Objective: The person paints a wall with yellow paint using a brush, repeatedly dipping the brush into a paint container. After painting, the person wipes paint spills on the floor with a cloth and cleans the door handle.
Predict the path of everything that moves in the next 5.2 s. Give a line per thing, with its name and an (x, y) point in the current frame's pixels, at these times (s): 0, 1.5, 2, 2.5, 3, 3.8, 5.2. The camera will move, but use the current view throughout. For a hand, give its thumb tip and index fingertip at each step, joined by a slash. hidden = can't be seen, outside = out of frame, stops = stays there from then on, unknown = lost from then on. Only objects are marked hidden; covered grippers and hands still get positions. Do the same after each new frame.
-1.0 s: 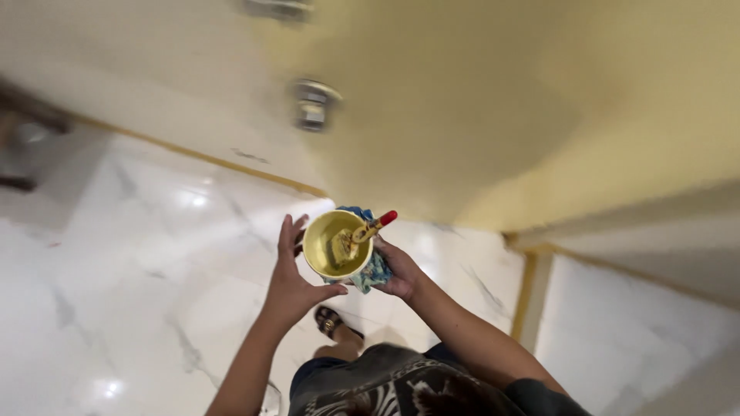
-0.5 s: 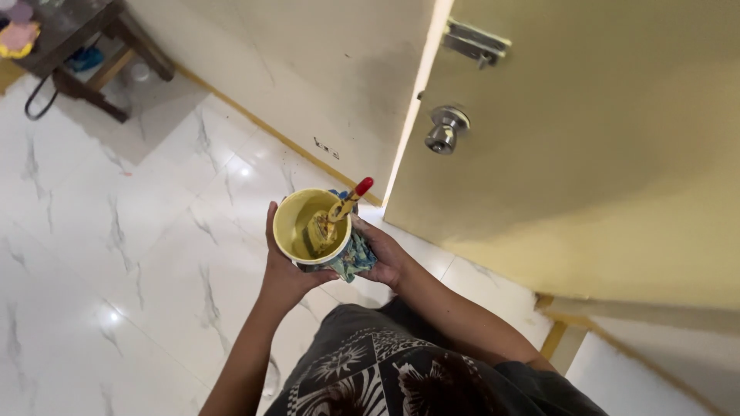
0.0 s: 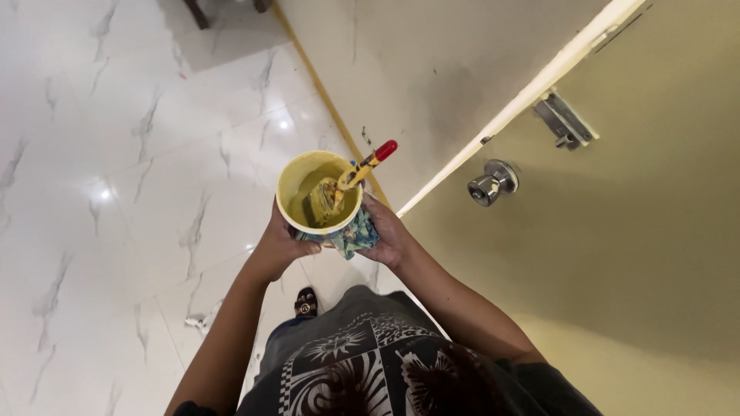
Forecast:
blue and white tub of yellow paint: (320, 196) (424, 215) (500, 239) (503, 245) (490, 231) (446, 201) (463, 224)
red-tipped paintbrush: (349, 179) (455, 202) (538, 237) (539, 249) (526, 225) (483, 191) (499, 226)
blue patterned cloth: (353, 233) (446, 269) (509, 306) (486, 302) (479, 293) (580, 251) outside
yellow door with metal knob: (613, 231) (613, 231) (613, 231) (613, 231) (613, 231) (613, 231) outside
left hand: (323, 250)/(297, 185) (413, 251)/(422, 208) (478, 285)/(491, 228) (479, 287)/(486, 221) (470, 272)/(476, 213) (428, 242)/(434, 189) (441, 264)/(451, 205)
right hand: (359, 192)/(334, 191) outside (572, 307)/(607, 272) (501, 298)/(506, 272) (497, 276)/(488, 249) (574, 292)/(601, 266) (708, 353)/outside

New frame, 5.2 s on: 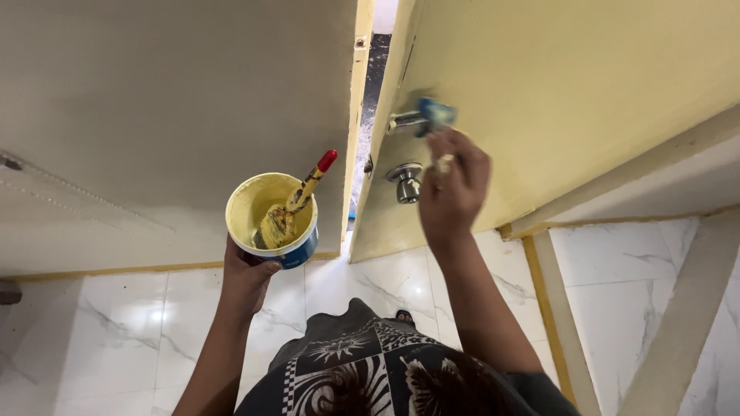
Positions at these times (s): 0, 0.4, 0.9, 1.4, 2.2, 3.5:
blue and white tub of yellow paint: (273, 221) (282, 221) (290, 223) (285, 226) (286, 223) (288, 215)
red-tipped paintbrush: (298, 199) (306, 200) (313, 203) (308, 204) (310, 200) (314, 192)
blue patterned cloth: (435, 119) (427, 125) (401, 136) (412, 102) (425, 95) (379, 117)
yellow door with metal knob: (526, 110) (546, 115) (557, 122) (551, 120) (562, 117) (579, 129)
left hand: (281, 263)/(256, 216) (288, 265)/(265, 216) (296, 265)/(274, 217) (291, 267)/(269, 220) (293, 267)/(270, 217) (295, 260)/(271, 209)
right hand: (438, 162)/(433, 137) (415, 157)/(401, 122) (405, 161)/(388, 130) (408, 127)/(398, 83) (428, 119)/(433, 84) (380, 145)/(357, 111)

